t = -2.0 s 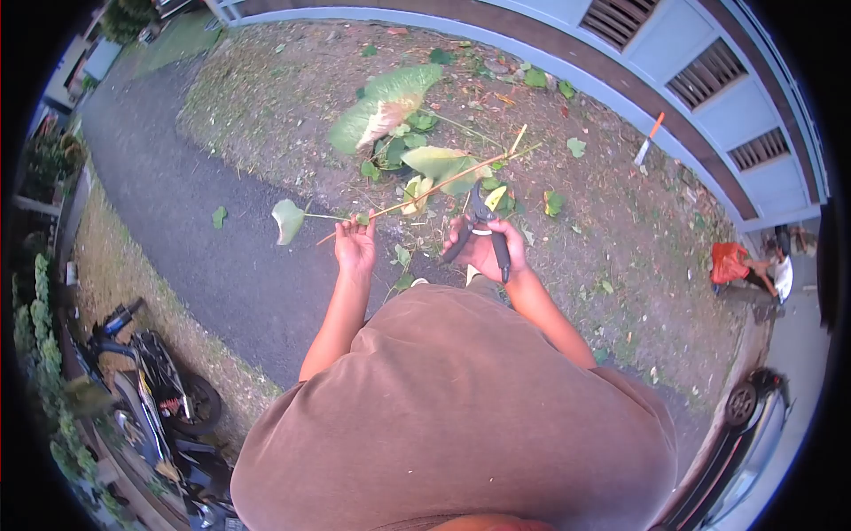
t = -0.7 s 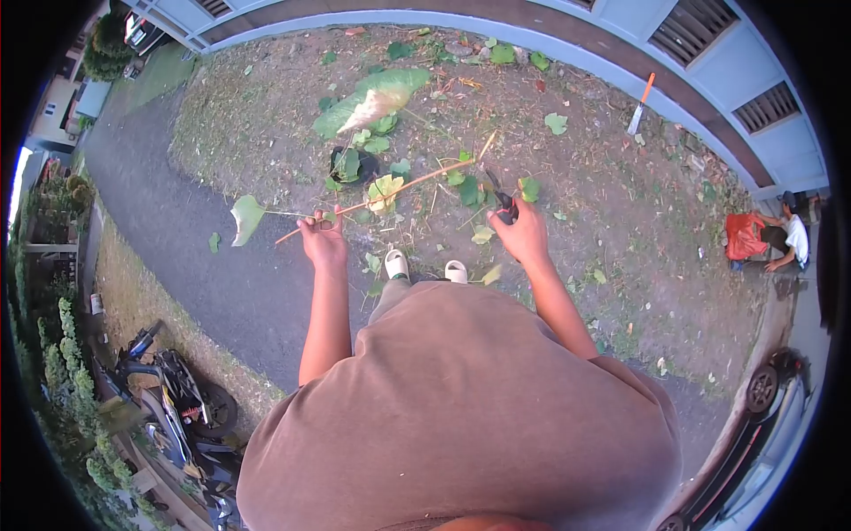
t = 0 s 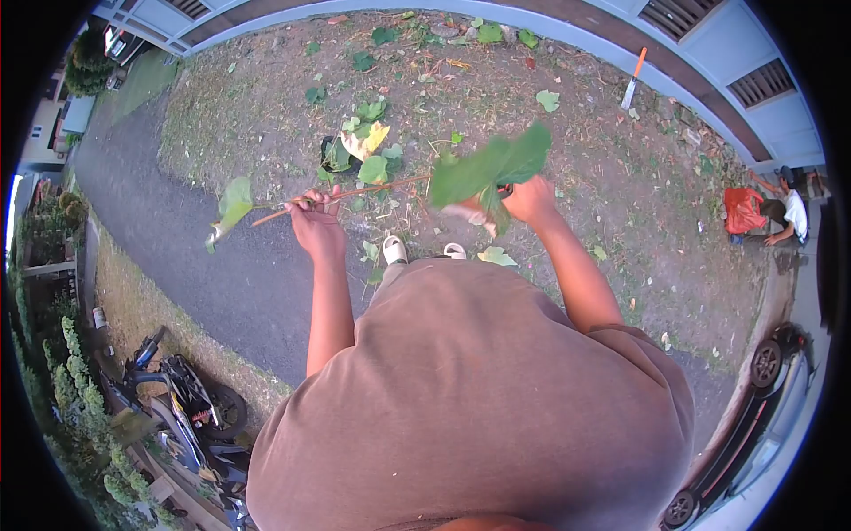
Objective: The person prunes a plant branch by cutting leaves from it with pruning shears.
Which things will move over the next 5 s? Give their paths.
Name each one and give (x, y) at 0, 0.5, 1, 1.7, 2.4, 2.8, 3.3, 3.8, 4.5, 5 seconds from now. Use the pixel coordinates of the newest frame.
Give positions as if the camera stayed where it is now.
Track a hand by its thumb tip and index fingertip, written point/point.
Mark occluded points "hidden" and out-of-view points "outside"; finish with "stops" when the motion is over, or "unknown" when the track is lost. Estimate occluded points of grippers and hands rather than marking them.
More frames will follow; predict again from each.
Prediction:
black-handled pruning shears: (504, 190) (499, 199) (522, 207) (467, 201) (460, 219) (479, 222) (472, 192) (457, 218) (530, 193) (517, 217)
thin brown branch with leaves: (370, 190) (379, 201) (379, 199) (386, 193) (398, 200) (391, 182) (404, 185) (394, 178) (434, 191) (403, 180)
left hand: (286, 204)/(306, 206) (299, 204)/(317, 208) (308, 203)/(325, 204) (351, 190)/(357, 187) (380, 193)/(386, 192) (337, 190)/(341, 185) (351, 193)/(352, 183) (350, 191)/(355, 178) (355, 195)/(358, 185) (335, 196)/(338, 188)
right hand: (501, 192)/(511, 183) (497, 212)/(507, 199) (532, 186)/(522, 194) (464, 218)/(477, 205) (456, 236)/(472, 231) (464, 230)/(473, 226) (471, 211)/(488, 196) (466, 227)/(477, 220) (520, 186)/(516, 193) (504, 212)/(506, 218)

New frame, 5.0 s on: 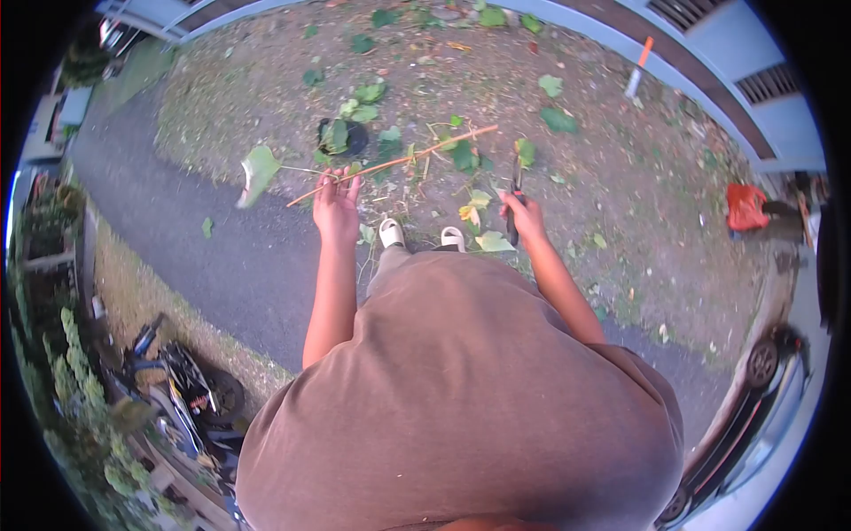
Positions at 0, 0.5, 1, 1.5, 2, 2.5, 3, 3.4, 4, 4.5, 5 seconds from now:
black-handled pruning shears: (515, 202) (463, 200) (469, 208) (465, 206) (463, 214) (470, 214) (470, 219) (475, 211) (414, 187) (396, 181) (370, 174)
thin brown branch with leaves: (396, 162) (423, 172) (376, 174) (395, 192) (429, 209) (445, 199) (416, 202) (406, 177) (395, 170) (359, 135) (352, 159)
left hand: (326, 178)/(330, 171) (358, 180)/(364, 175) (348, 173)/(353, 169) (399, 182)/(401, 172) (424, 231)/(435, 227) (429, 222)/(432, 218) (410, 213)/(410, 208) (397, 188)/(404, 173) (385, 179)/(384, 169) (347, 150)/(353, 150) (347, 164)/(351, 163)
right hand: (501, 197)/(503, 202) (454, 202)/(445, 201) (456, 209)/(462, 217) (461, 221)/(472, 204) (454, 229)/(470, 221) (455, 225)/(472, 215) (454, 226)/(465, 228) (456, 207)/(466, 209) (395, 195)/(411, 193) (373, 179)/(390, 185) (350, 181)/(370, 183)

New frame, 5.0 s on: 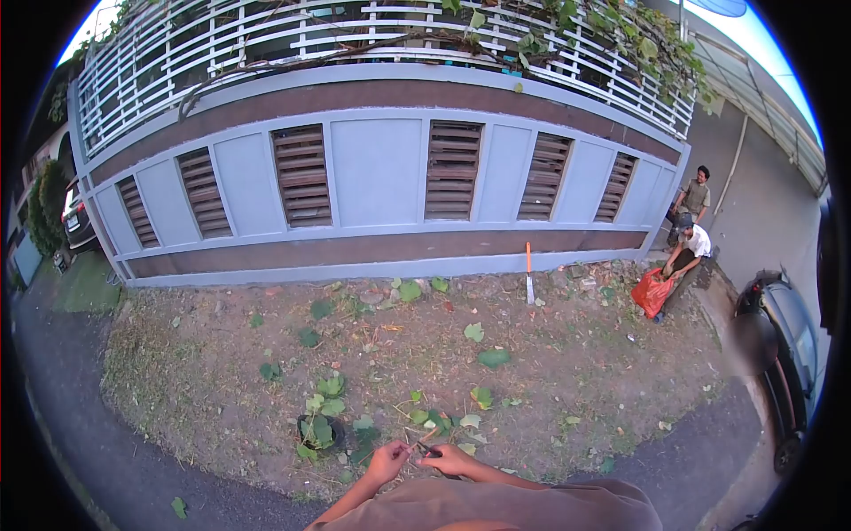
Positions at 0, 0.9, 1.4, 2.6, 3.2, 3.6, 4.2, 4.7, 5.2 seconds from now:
black-handled pruning shears: (429, 453) (485, 404) hidden hidden hidden hidden hidden hidden hidden
long green leafy vine: hidden hidden hidden outside outside (469, 8) (550, 26) (644, 117) (663, 281)
left hand: (408, 450)/(408, 449) (388, 423)/(381, 426) (401, 299)/(400, 307) outside outside (464, 15)/(464, 20) (533, 50)/(535, 57) (630, 191)/(632, 205) (665, 430)/(666, 436)
right hand: (419, 462)/(427, 460) (476, 393)/(479, 400) unknown

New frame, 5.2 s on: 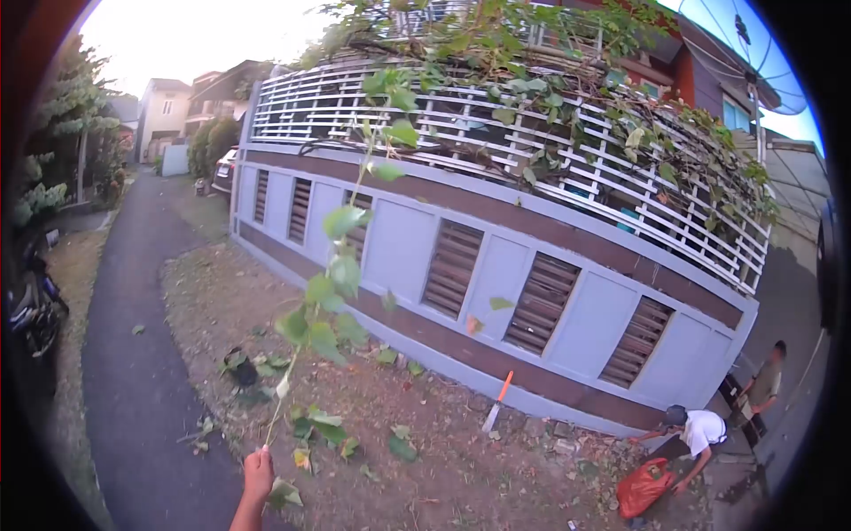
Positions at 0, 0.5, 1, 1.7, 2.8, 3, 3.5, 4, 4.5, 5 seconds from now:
black-handled pruning shears: hidden hidden outside (174, 505) outside outside outside outside outside outside
long green leafy vine: (330, 272) (323, 426) (277, 518) (238, 495) (282, 503) (295, 510) outside outside outside outside
left hand: (266, 447)/(269, 467) outside outside (177, 498)/(198, 495) outside outside outside outside outside outside

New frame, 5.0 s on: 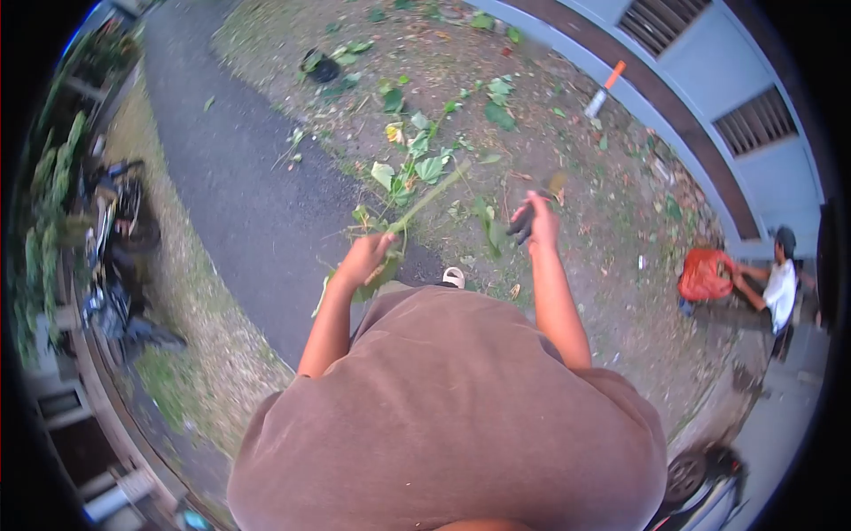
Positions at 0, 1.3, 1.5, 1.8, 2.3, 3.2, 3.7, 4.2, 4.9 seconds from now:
black-handled pruning shears: (525, 216) (261, 266) (228, 264) (159, 216) (267, 149) (273, 69) (253, 37) (226, 22) (189, 17)
long green leafy vine: (399, 226) (200, 258) (184, 257) (175, 218) (202, 177) (206, 87) (197, 61) (189, 41) (182, 34)
left hand: (392, 238)/(395, 242) (181, 247)/(192, 241) (162, 251)/(172, 240) (194, 251)/(206, 243) (183, 215)/(188, 223) (189, 105)/(195, 107) (186, 72)/(190, 74) (184, 45)/(186, 47) (176, 39)/(181, 42)
right hand: (524, 198)/(521, 205) (263, 277)/(262, 271) (226, 271)/(230, 275) (162, 211)/(155, 220) (258, 150)/(264, 155) (274, 59)/(275, 64) (253, 31)/(255, 35) (226, 16)/(228, 20) (186, 21)/(189, 21)

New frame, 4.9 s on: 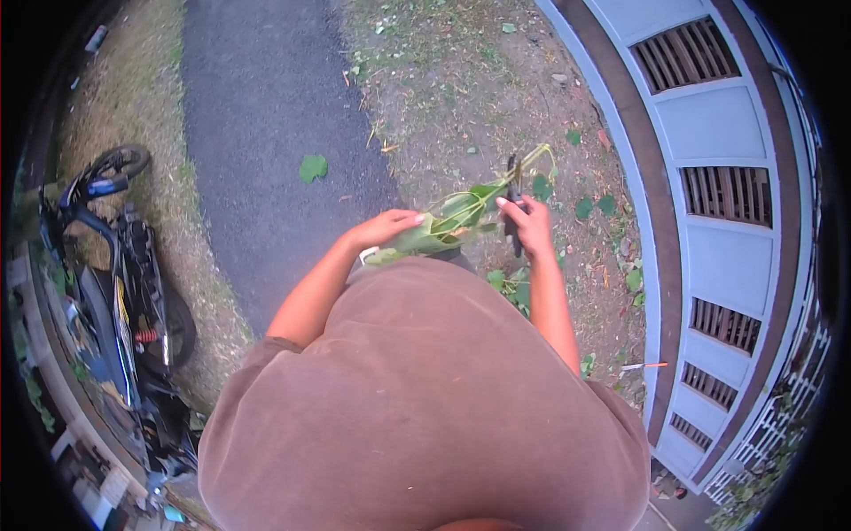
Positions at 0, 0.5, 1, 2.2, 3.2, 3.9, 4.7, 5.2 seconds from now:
black-handled pruning shears: (515, 202) (580, 132) outside outside (550, 83) (545, 98) (469, 73) (507, 79)
long green leafy vine: (449, 219) (410, 51) outside outside (484, 28) (451, 10) outside outside
left hand: (427, 228)/(427, 227) (380, 30)/(376, 46) outside outside outside outside outside outside
right hand: (497, 204)/(502, 212) (594, 126)/(585, 127) (426, 2)/outside outside (567, 84)/(560, 83) (542, 92)/(538, 100) (466, 66)/(465, 69) (527, 74)/(519, 76)

